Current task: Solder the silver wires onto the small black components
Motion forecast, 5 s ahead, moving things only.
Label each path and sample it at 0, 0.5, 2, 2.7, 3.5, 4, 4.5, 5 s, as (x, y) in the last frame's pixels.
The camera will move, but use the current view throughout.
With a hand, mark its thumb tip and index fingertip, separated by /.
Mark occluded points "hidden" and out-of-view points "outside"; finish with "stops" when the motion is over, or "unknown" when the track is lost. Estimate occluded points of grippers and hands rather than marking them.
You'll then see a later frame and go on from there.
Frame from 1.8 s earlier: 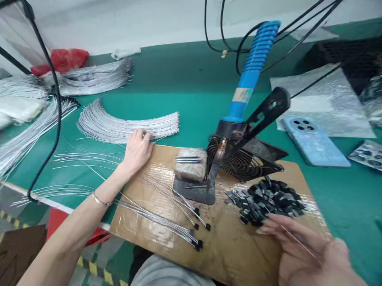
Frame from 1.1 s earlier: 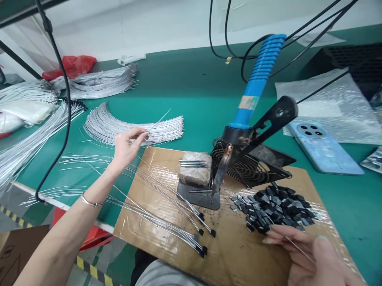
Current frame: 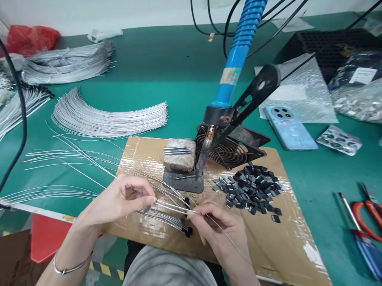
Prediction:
thin solder wire: (226, 234) (220, 234) (226, 221) (224, 221) (222, 221) (224, 219) (228, 218) (225, 224)
pair of silver wires: (122, 183) (116, 186) (114, 187) (110, 192) (109, 193) (110, 192) (110, 191) (111, 194)
left hand: (157, 199)/(152, 207) (180, 216)/(182, 207) (194, 207)/(186, 220) (188, 202)/(186, 215) (187, 199)/(186, 211) (188, 200)/(186, 213) stops
right hand: (189, 211)/(193, 226) (191, 219)/(192, 229) (199, 208)/(193, 212) (199, 204)/(193, 206) (196, 206)/(191, 204) (199, 205)/(194, 206) stops

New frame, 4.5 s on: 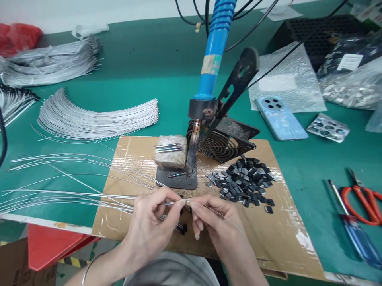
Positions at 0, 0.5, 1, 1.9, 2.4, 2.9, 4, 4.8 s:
thin solder wire: (220, 214) (217, 220) (242, 219) (231, 218) (226, 222) (224, 222) (228, 221) (227, 214)
pair of silver wires: (98, 195) (100, 199) (97, 198) (98, 195) (101, 193) (102, 191) (104, 179) (106, 174)
small black component: hidden hidden (209, 184) (195, 197) (188, 204) (188, 204) (188, 183) (188, 179)
left hand: (181, 200)/(181, 213) (181, 198)/(182, 210) (180, 197)/(180, 203) (180, 199)/(180, 205) (183, 203)/(182, 210) (183, 200)/(181, 208) (183, 182)/(182, 186) (182, 175)/(182, 181)
right hand: (192, 202)/(188, 207) (190, 203)/(186, 205) (214, 187)/(211, 183) (195, 194)/(197, 197) (190, 194)/(192, 200) (194, 193)/(190, 199) (205, 193)/(212, 211) (206, 186)/(210, 204)

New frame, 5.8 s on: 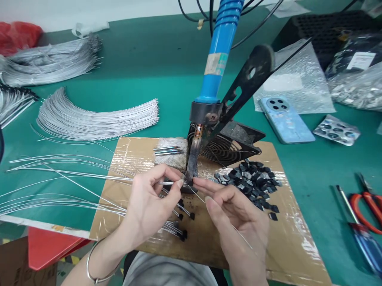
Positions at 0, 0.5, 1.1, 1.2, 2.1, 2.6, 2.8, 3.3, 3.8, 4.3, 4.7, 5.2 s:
thin solder wire: (230, 225) (230, 225) (230, 226) (230, 226) (229, 226) (229, 226) (229, 226) (226, 227) (224, 228) (224, 227) (223, 229) (221, 229)
right hand: (205, 197)/(211, 213) (206, 195)/(212, 211) (205, 194)/(212, 212) (205, 195)/(211, 212) (202, 196)/(208, 211) (204, 197)/(209, 212) (203, 198)/(209, 213) (198, 197)/(206, 211) (197, 199)/(205, 213) (202, 198)/(206, 215) (199, 200)/(205, 213) (198, 198)/(204, 212)

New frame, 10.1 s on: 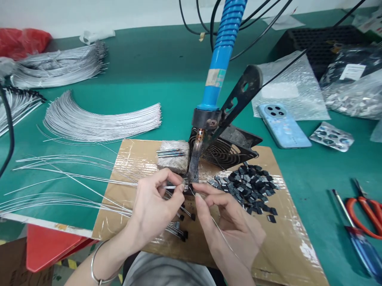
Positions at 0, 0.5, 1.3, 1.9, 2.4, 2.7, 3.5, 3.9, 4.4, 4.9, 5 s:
thin solder wire: (220, 230) (221, 230) (281, 221) (273, 217) (241, 230) (220, 239) (215, 232) (224, 220) (219, 230) (221, 224) (221, 225)
pair of silver wires: hidden hidden hidden (114, 132) (115, 181) (118, 187) (113, 185) (112, 186) stops
left hand: (183, 187)/(182, 192) (180, 188)/(180, 192) (129, 138)/(135, 142) (122, 127)/(122, 129) (130, 190)/(122, 195) (151, 205)/(144, 210) (184, 212)/(180, 224) (182, 205)/(179, 213) (183, 207)/(178, 215) (185, 212)/(180, 221) (185, 211)/(180, 221)

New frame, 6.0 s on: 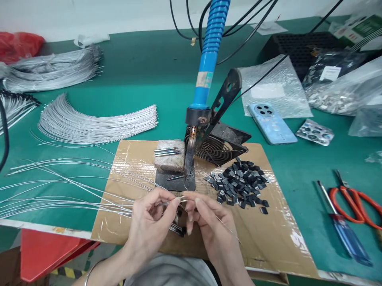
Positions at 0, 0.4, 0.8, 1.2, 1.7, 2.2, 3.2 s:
thin solder wire: (218, 220) (217, 222) (217, 221) (217, 218) (218, 219) (222, 223) (237, 223)
right hand: (193, 201)/(185, 197) (187, 205)/(184, 204) (188, 204)/(186, 203) (190, 205)/(186, 208) (191, 206)/(185, 209) (197, 200)/(188, 198) (201, 194)/(202, 200)

